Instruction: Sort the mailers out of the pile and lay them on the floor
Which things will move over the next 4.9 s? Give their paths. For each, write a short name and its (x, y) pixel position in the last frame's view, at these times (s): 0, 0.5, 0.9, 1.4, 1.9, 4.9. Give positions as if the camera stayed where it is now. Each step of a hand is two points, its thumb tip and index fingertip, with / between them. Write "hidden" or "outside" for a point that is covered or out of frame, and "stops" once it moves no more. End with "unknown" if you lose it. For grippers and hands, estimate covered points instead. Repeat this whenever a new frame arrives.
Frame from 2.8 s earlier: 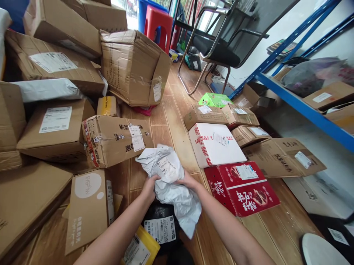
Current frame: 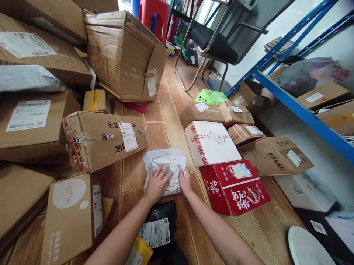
yellow padded mailer: (139, 252) (139, 252) (139, 252) (131, 253) (149, 235) (159, 114)
black plastic mailer: (158, 228) (158, 228) (158, 228) (152, 228) (147, 218) (152, 127)
pink plastic mailer: (137, 107) (137, 107) (137, 107) (137, 107) (137, 107) (150, 104)
left hand: (165, 181)/(169, 173) (163, 179)/(159, 164) (152, 183)/(149, 171) (126, 250)/(119, 227) unknown
right hand: (181, 166)/(178, 170) (166, 173)/(167, 161) (169, 171)/(173, 159) (156, 238)/(163, 201) (159, 225)/(151, 228) (172, 158)/(171, 159)

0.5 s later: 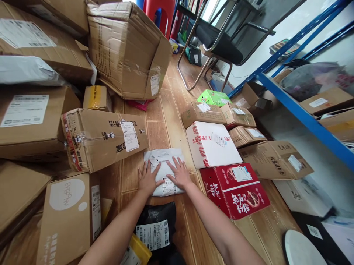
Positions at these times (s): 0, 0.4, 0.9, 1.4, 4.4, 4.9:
yellow padded mailer: (136, 252) (136, 252) (130, 255) (150, 240) (160, 113) (199, 126)
black plastic mailer: (155, 230) (155, 230) (152, 230) (147, 220) (153, 126) (180, 128)
pink plastic mailer: (139, 105) (139, 105) (139, 105) (139, 105) (152, 102) (176, 119)
left hand: (163, 180)/(160, 164) (153, 184)/(150, 172) (125, 252)/(118, 227) unknown
right hand: (167, 174)/(168, 161) (169, 171)/(175, 160) (156, 240)/(164, 202) (160, 228)/(151, 230) (173, 158)/(172, 159) (170, 161)/(169, 159)

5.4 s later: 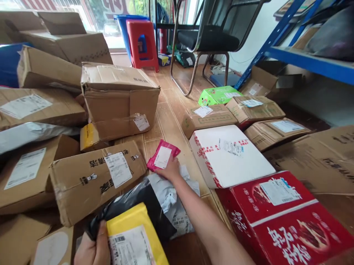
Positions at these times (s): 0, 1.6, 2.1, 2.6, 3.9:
yellow padded mailer: (134, 239) outside outside outside outside
black plastic mailer: (136, 205) outside outside outside outside
pink plastic mailer: (163, 157) outside (141, 261) outside outside
left hand: (102, 224)/(106, 227) outside outside outside outside
right hand: (163, 170)/(169, 156) outside outside/(166, 262) unknown

